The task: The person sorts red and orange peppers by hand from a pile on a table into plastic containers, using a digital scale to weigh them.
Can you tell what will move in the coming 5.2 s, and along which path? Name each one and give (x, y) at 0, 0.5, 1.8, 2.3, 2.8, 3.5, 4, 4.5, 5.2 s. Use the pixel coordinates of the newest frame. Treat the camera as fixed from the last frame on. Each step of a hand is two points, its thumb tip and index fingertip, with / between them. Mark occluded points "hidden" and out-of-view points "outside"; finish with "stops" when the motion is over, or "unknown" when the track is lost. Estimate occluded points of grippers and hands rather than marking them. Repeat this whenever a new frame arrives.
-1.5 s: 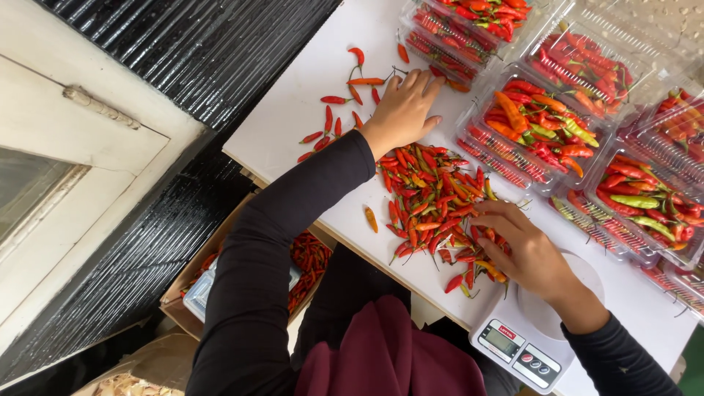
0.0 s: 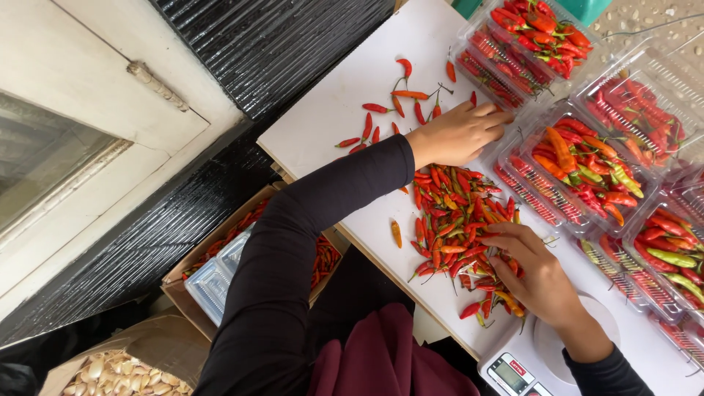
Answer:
pile of loose red and orange chili peppers: (451, 215) (454, 215) (440, 202) (439, 201) (435, 196) (427, 195) (442, 217) (444, 232) (451, 225)
left hand: (484, 142)/(495, 136) (484, 148)/(502, 129) (404, 138)/(413, 100) (409, 195)/(396, 139) (402, 103)/(396, 69) (395, 95)/(395, 67) (412, 176)/(418, 150) (454, 217)/(466, 196) (504, 190)/(507, 168)
right hand: (493, 258)/(483, 241) (492, 257)/(483, 240) (436, 109)/(443, 87) (429, 96)/(437, 83) (425, 78)/(429, 68) (399, 93)/(389, 78) (423, 165)/(409, 155) (482, 259)/(472, 232) (574, 358)/(576, 325)

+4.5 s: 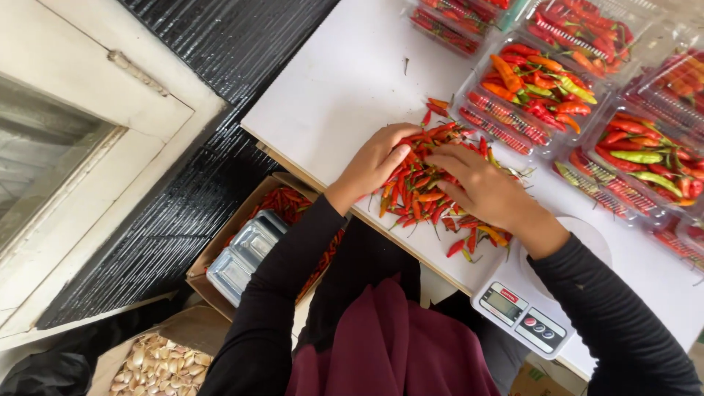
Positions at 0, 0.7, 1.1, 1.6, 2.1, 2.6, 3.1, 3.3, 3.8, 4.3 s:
clear plastic clamshell container: (244, 260) (244, 260) (244, 260) (244, 260) (244, 260) (244, 260) (229, 275) stops
pile of loose red and orange chili peppers: (427, 185) (434, 180) (441, 182) (442, 180) (431, 173) (438, 167) stops
left hand: (406, 147)/(419, 129) (450, 116)/(456, 99) (445, 156)/(453, 130) (432, 164)/(438, 141) (384, 202)/(370, 159) (283, 223)/(279, 216) (287, 268)/(274, 261) (286, 253)/(277, 261) stops
right hand: (439, 182)/(426, 159) (530, 253)/(526, 220) (541, 271)/(538, 241) (538, 269)/(534, 245) (472, 280)/(473, 261) (299, 253)/(295, 252) (298, 260)/(292, 248) (297, 268)/(284, 250) (297, 269)/(286, 256) (296, 278)/(285, 259)

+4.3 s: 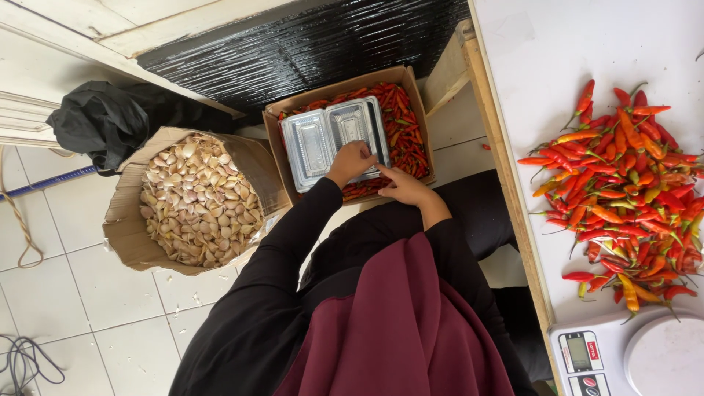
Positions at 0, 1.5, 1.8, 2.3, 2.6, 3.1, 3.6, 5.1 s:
clear plastic clamshell container: (328, 142) (329, 141) (329, 140) (328, 141) (328, 140) (330, 140) (330, 140) outside
left hand: (379, 159)/(368, 158) (376, 159)/(370, 157) (377, 159)/(368, 157) (377, 169)/(369, 156) (375, 171)/(370, 156) (375, 169)/(372, 165) (368, 164)/(365, 164) outside
right hand: (379, 190)/(376, 164) (381, 181)/(378, 163) (382, 182)/(378, 164) (385, 180)/(380, 165) (385, 180)/(380, 165) (385, 180)/(380, 165) (386, 181)/(376, 163) outside

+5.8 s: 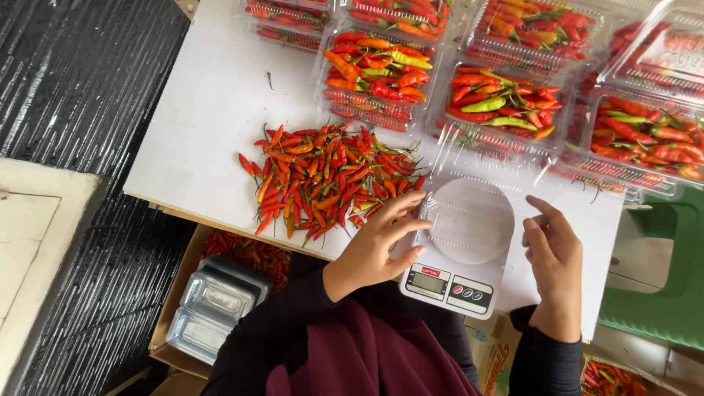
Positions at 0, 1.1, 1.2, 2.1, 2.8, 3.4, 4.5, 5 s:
clear plastic clamshell container: (475, 192) (251, 182) (226, 182) (219, 192) stops
small handful of red and orange chili peppers: hidden hidden hidden hidden hidden (341, 166) (370, 166) (372, 149)
left hand: (421, 248)/(431, 227) (205, 199)/(219, 185) (179, 209)/(193, 190) (168, 215)/(185, 199) (172, 217)/(186, 202) (174, 215)/(189, 199) stops
right hand: (531, 223)/(528, 200) (379, 196)/(364, 162) (340, 193)/(322, 158) (325, 197)/(310, 158) (345, 200)/(311, 170) (351, 185)/(333, 169) (359, 154)/(342, 150) (368, 154)/(359, 151)

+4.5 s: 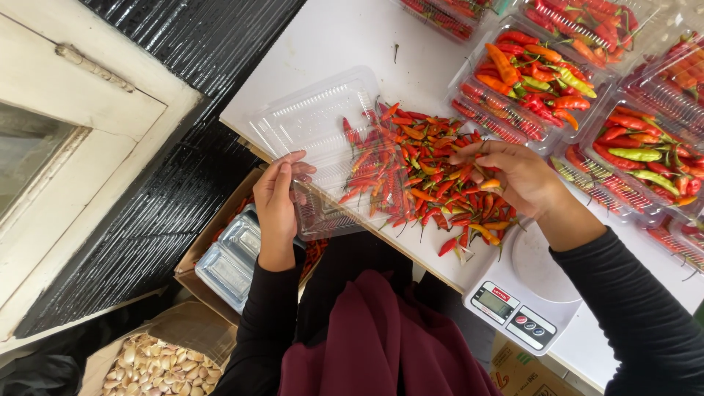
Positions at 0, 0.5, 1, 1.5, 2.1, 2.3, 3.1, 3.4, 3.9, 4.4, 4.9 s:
clear plastic clamshell container: (332, 156) (332, 158) (334, 158) (333, 158) (329, 156) (328, 156) (331, 158) (332, 159) (334, 159) (334, 161) (368, 162)
small handful of red and orange chili peppers: (484, 176) (494, 160) (474, 178) (461, 173) (449, 172) (437, 165) (418, 172) (417, 172) (442, 171) (471, 170) (507, 168)
left hand: (285, 165)/(300, 153) (285, 165)/(301, 154) (288, 165)/(304, 154) (283, 166)/(299, 155) (282, 165)/(298, 153) (281, 165)/(297, 153) (281, 168)/(296, 156) (281, 168)/(296, 157) (283, 169)/(298, 157) (284, 172)/(299, 158) (316, 168)/(332, 156)
right hand: (479, 160)/(459, 150) (487, 164)/(478, 157) (472, 170)/(460, 166) (459, 185)/(455, 167) (446, 179)/(441, 167) (435, 172)/(430, 158) (422, 192)/(417, 175) (420, 177)/(416, 174) (412, 194)/(403, 185) (410, 185)/(403, 186) (488, 184)/(497, 160)

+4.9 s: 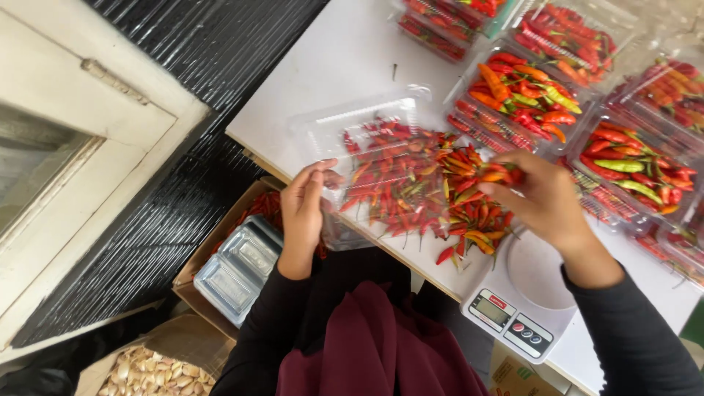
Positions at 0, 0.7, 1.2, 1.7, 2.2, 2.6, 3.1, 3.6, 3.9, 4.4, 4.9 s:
clear plastic clamshell container: (368, 171) (584, 249) (583, 251) (577, 253) stops
small handful of red and orange chili peppers: (500, 175) (595, 291) (601, 290) (655, 313) (579, 273) (575, 273) (628, 297) (625, 296) (622, 293) (573, 277) (579, 279)
left hand: (320, 174)/(335, 163) (563, 238)/(567, 233) (549, 267)/(559, 221) (546, 304)/(564, 273) (539, 282)/(556, 268) (551, 288)/(554, 279) (549, 272)/(548, 281) (555, 266)/(555, 278) (570, 282)/(564, 283) (574, 265)/(575, 251) (565, 265)/(562, 251)
right hand: (483, 190)/(491, 168) (570, 296)/(584, 278) (580, 287)/(588, 275) (641, 306)/(650, 298) (560, 263)/(571, 263) (565, 267)/(570, 266) (610, 290)/(610, 280) (606, 286)/(612, 279) (612, 288)/(612, 277) (559, 271)/(566, 262) (565, 271)/(569, 267)

